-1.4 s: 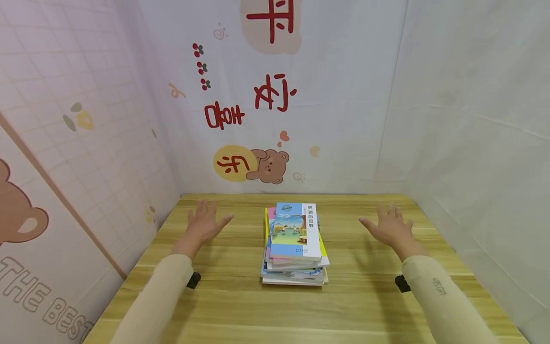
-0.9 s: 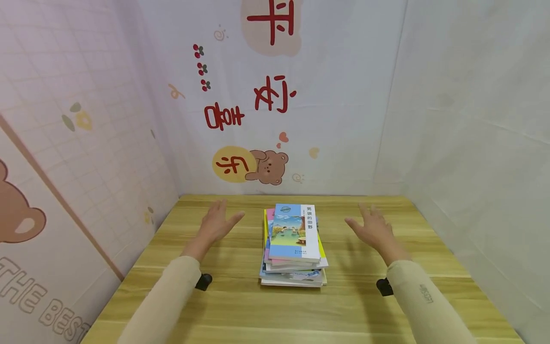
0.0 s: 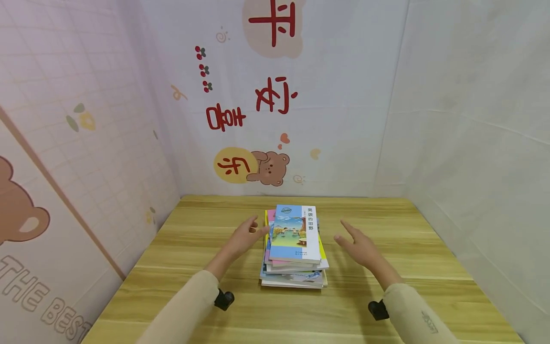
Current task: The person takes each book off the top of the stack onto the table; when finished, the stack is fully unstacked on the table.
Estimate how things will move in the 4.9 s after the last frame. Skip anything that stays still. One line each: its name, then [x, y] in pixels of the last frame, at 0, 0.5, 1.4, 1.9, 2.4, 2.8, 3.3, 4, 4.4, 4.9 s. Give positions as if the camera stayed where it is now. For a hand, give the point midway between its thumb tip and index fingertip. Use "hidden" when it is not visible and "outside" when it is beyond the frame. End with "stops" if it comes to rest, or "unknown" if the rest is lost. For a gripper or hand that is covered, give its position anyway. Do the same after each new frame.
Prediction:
blue and white book: [295, 232] [295, 232] [295, 232] [296, 232] [293, 233] [287, 232] [263, 230] [236, 216] [218, 211] [207, 215]
left hand: [262, 222] [268, 234] [274, 245] [275, 247] [270, 246] [263, 243] [239, 240] [212, 228] [197, 221] [185, 223]
right hand: [340, 229] [332, 245] [325, 255] stops

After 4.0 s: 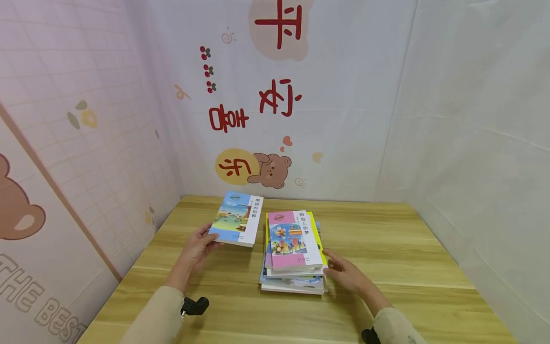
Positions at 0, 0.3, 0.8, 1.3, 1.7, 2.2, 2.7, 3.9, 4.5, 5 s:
blue and white book: [237, 218] [219, 213] [207, 217] [204, 217] stops
left hand: [213, 230] [197, 223] [184, 224] [169, 215] [179, 212] [208, 207] [237, 216] [276, 255] [268, 253] [268, 252]

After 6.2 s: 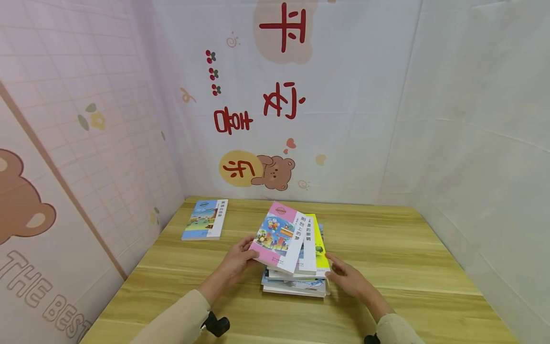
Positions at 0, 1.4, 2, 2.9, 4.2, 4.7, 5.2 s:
pink and white book: [278, 237] [245, 208] [243, 210] [243, 215] stops
left hand: [256, 247] [227, 221] [227, 220] [230, 219] [254, 230] [264, 244] [270, 252]

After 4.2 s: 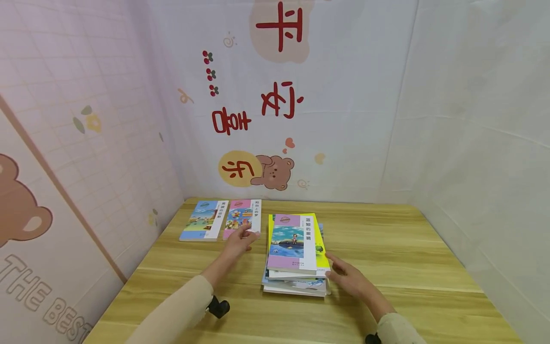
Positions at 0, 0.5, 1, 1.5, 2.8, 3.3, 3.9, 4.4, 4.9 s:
purple book with whale cover: [292, 242] [292, 242] [292, 242] [293, 242] [287, 246] [273, 248] [250, 242] [230, 239] [201, 250]
left hand: [254, 230] [264, 244] [270, 252] [273, 255] [265, 258] [248, 258] [224, 252] [203, 252] [175, 262]

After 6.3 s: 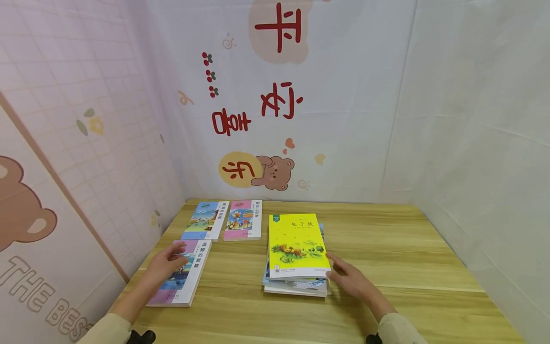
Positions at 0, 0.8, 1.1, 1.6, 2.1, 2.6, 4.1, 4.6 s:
yellow book: [297, 245] [297, 245] [297, 245] [297, 245] [291, 249] [284, 251] [276, 254] [275, 252]
left hand: [184, 253] [220, 246] [232, 247] [261, 256] [272, 263] [263, 262] [258, 264] [256, 263]

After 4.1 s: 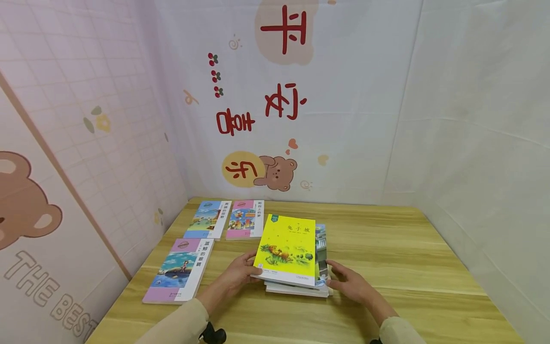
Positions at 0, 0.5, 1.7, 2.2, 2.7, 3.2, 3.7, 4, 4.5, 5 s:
yellow book: [286, 248] [285, 248] [251, 247] [230, 270] [231, 274] stops
left hand: [260, 263] [258, 262] [219, 262] [196, 286] [202, 278] [206, 261] [210, 261] [212, 261] [217, 254] [235, 249]

